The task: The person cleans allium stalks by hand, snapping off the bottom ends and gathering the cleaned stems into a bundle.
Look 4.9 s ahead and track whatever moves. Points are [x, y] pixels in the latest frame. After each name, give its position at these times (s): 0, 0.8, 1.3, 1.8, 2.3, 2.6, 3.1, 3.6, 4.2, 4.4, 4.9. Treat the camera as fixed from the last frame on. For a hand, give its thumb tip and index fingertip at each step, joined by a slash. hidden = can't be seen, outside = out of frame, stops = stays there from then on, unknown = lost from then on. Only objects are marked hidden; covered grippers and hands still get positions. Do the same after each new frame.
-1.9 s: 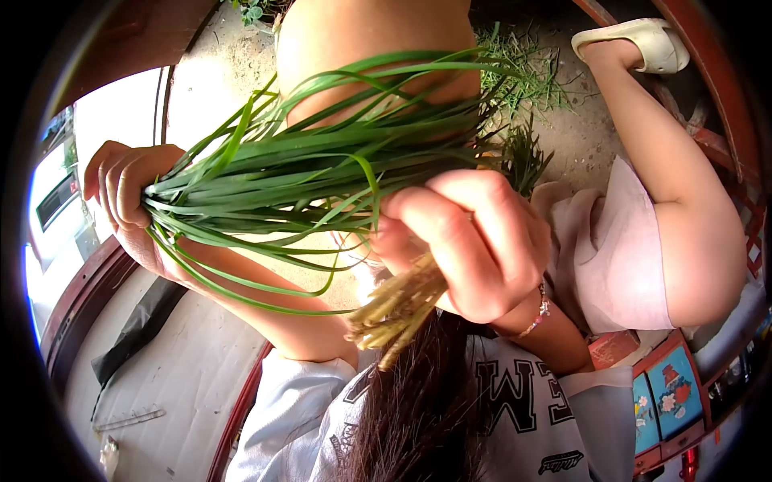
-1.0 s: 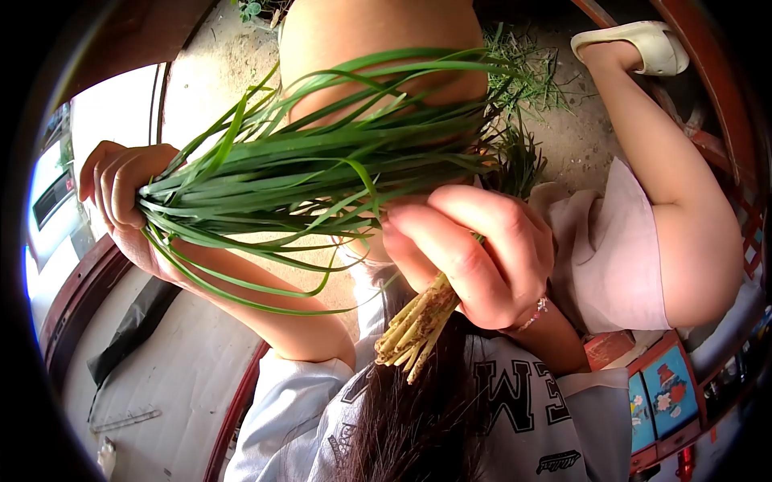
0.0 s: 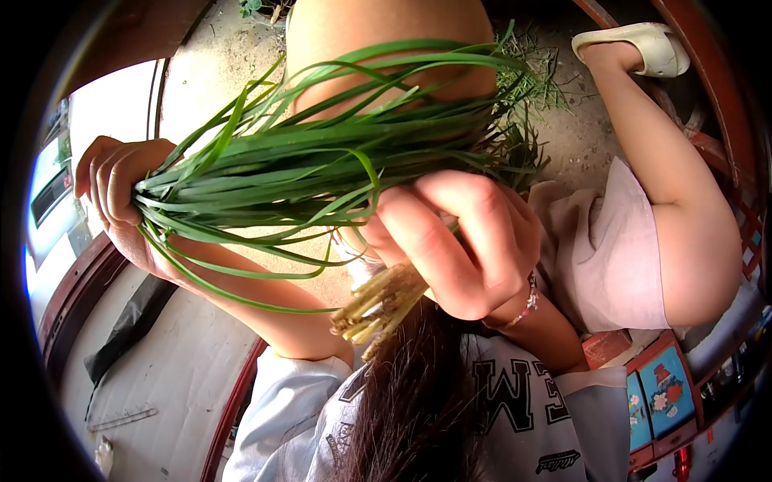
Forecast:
large bunch of chives with clean pale stems: [256, 176] [261, 185] [248, 278] [228, 361] [241, 385] [258, 404] [301, 429] [292, 445] [318, 434] [318, 429] hidden
small bunch of chives with dirty brown ends: [404, 287] [549, 235] [604, 183] [594, 204] [662, 171] hidden [571, 231] [618, 181] hidden [655, 17] hidden
left hand: [82, 165]/[82, 193] [84, 164]/[84, 193] [64, 319]/[97, 325] [106, 403]/[128, 373] [127, 439]/[144, 412] [146, 461]/[155, 425] [176, 461]/[182, 427] [230, 453]/[231, 410] outside/[210, 467] outside unknown
right hand: [395, 199]/[402, 186] [535, 175]/[547, 176] [574, 139]/[579, 156] [561, 153]/[569, 168] [734, 153]/[719, 155] unknown

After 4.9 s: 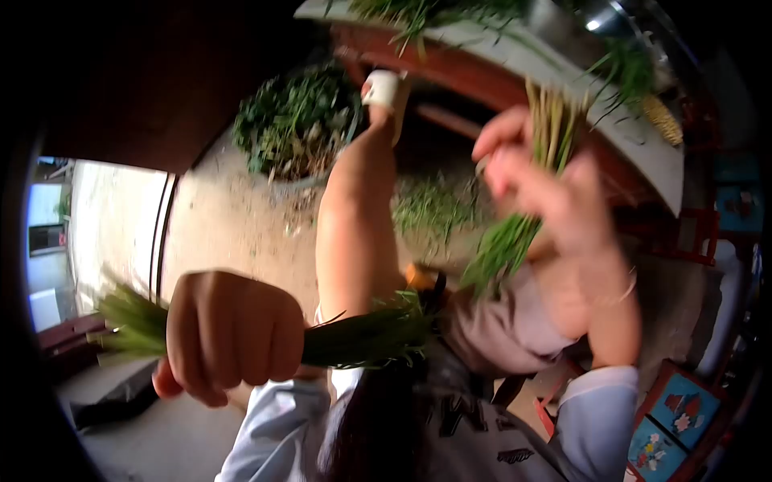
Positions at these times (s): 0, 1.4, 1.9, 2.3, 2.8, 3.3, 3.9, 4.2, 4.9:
large bunch of chives with clean pale stems: [326, 341] [440, 132] [408, 140] [418, 146] [378, 130] [401, 137] [400, 141] [388, 136] [387, 146]
small bunch of chives with dirty brown ends: [531, 205] [526, 139] [516, 136] [499, 138] [535, 126] [534, 125] [562, 96] [562, 100] [509, 114]
left hand: [165, 389]/[224, 384] [504, 140]/[490, 127] [478, 142]/[466, 129] [478, 152]/[461, 131] [440, 126]/[441, 127] [468, 140]/[461, 134] [468, 144]/[461, 147] [454, 136]/[452, 139] [451, 142]/[445, 138]
right hand: [504, 152]/[488, 157] [505, 168]/[512, 130] [491, 158]/[500, 132] [468, 162]/[458, 124] [496, 126]/[493, 129] [482, 128]/[488, 134] [532, 76]/[529, 81] [530, 84]/[531, 85] [462, 116]/[463, 120]

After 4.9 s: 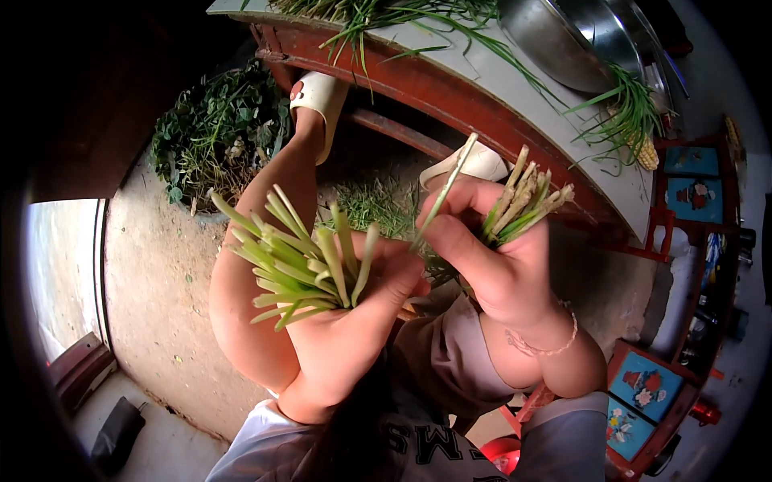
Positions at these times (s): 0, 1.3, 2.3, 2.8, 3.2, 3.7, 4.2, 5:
large bunch of chives with clean pale stems: [316, 277] [315, 268] [335, 277] [327, 261] [335, 271] [327, 270] [351, 253] [413, 327]
small bunch of chives with dirty brown ends: [504, 223] hidden [518, 210] [525, 198] [519, 216] [530, 188] [543, 190] [528, 172]
left hand: [412, 265]/[401, 253] [402, 262]/[401, 258] [412, 259]/[420, 253] [396, 253]/[408, 265] [410, 261]/[416, 263] [404, 258]/[416, 273] [394, 244]/[452, 267] [490, 316]/[485, 331]

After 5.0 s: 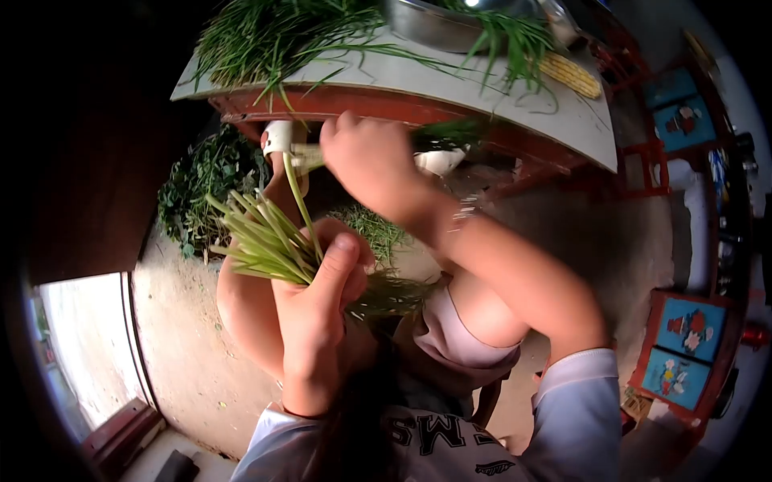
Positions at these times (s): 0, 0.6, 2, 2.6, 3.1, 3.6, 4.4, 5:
large bunch of chives with clean pale stems: [287, 251] [537, 292] [460, 193] [250, 223] [297, 222] [300, 227] [286, 229] [287, 232]
small bunch of chives with dirty brown ends: [422, 136] [424, 173] [435, 156] [374, 185] [349, 177] [376, 173] [379, 173] [400, 140]
left hand: [348, 238]/[358, 254] [532, 298]/[533, 278] [449, 209]/[442, 203] [281, 186]/[304, 186] [348, 207]/[334, 179] [344, 214]/[340, 200] [349, 223]/[328, 211] [343, 222]/[332, 220]
right hand: [347, 145]/[348, 136] [380, 177]/[382, 174] [403, 167]/[404, 165] [373, 130]/[351, 160] [325, 168]/[300, 190] [343, 174]/[326, 192] [347, 184]/[347, 191] [358, 146]/[361, 155]

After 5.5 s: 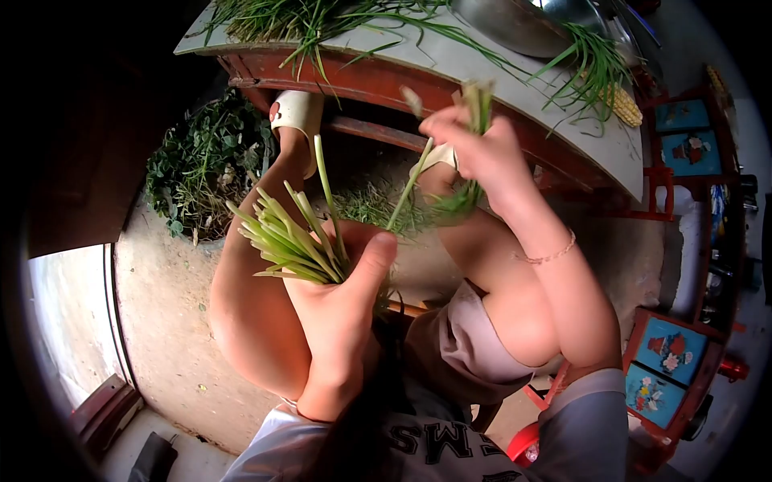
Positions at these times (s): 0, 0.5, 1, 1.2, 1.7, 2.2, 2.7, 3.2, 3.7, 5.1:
large bunch of chives with clean pale stems: [308, 253] [322, 240] [315, 246] [321, 246] [365, 245] [322, 246] [376, 267] [383, 269] [391, 269] [407, 260]
small bunch of chives with dirty brown ends: [473, 151] [483, 165] [471, 180] [481, 169] [471, 169] [471, 169] [507, 200] [515, 208] [514, 200] [488, 182]
left hand: [386, 242]/[377, 241] [401, 231]/[373, 196] [397, 228]/[389, 221] [395, 233]/[394, 224] [419, 239]/[437, 238] [359, 226]/[419, 249] [432, 268]/[434, 235] [433, 264]/[443, 253] [416, 265]/[427, 244] [430, 262]/[433, 252]
right hand: [436, 129]/[431, 130] [405, 177]/[403, 174] [399, 206]/[397, 204] [405, 184]/[399, 181] [402, 191]/[389, 186] [437, 162]/[416, 179] [430, 220]/[415, 201] [436, 226]/[410, 219] [445, 220]/[420, 213] [433, 200]/[400, 197]

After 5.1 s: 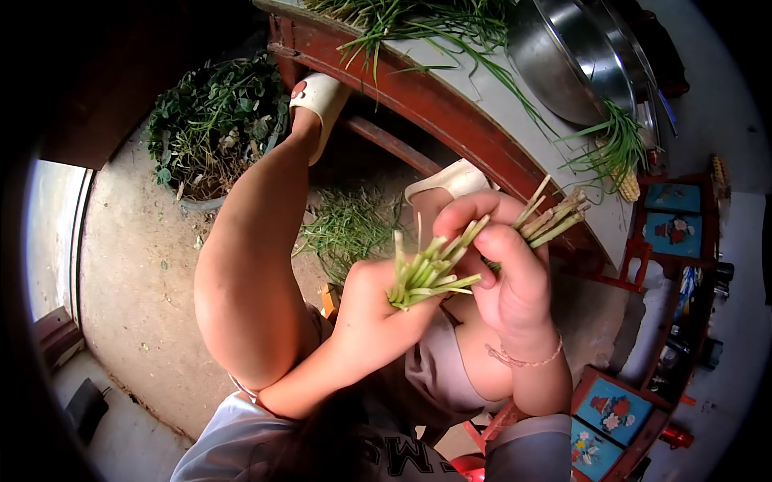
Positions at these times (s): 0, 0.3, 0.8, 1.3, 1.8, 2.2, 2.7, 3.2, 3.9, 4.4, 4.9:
large bunch of chives with clean pale stems: [420, 277] [416, 277] [427, 285] [427, 288] [417, 280] [423, 284] [421, 278] [415, 276] [318, 251] [315, 250] [311, 244]
small bunch of chives with dirty brown ends: [533, 231] [532, 237] [539, 234] [531, 236] [539, 225] [534, 258] [536, 248] [547, 214] [445, 239] [440, 238] [483, 217]
left hand: [441, 285]/[446, 276] [443, 277]/[450, 271] [454, 289]/[458, 282] [438, 289]/[452, 275] [444, 287]/[447, 280] [438, 288]/[452, 267] [440, 281]/[448, 271] [439, 288]/[445, 279] [389, 240]/[384, 225] [401, 242]/[394, 229] [378, 238]/[382, 227]
right hand: [481, 233]/[451, 221] [475, 231]/[450, 213] [476, 226]/[476, 217] [467, 227]/[453, 214] [484, 216]/[473, 192] [470, 273]/[459, 240] [462, 245]/[477, 236] [496, 202]/[486, 175] [436, 251]/[410, 239] [431, 248]/[410, 229] [468, 228]/[455, 234]

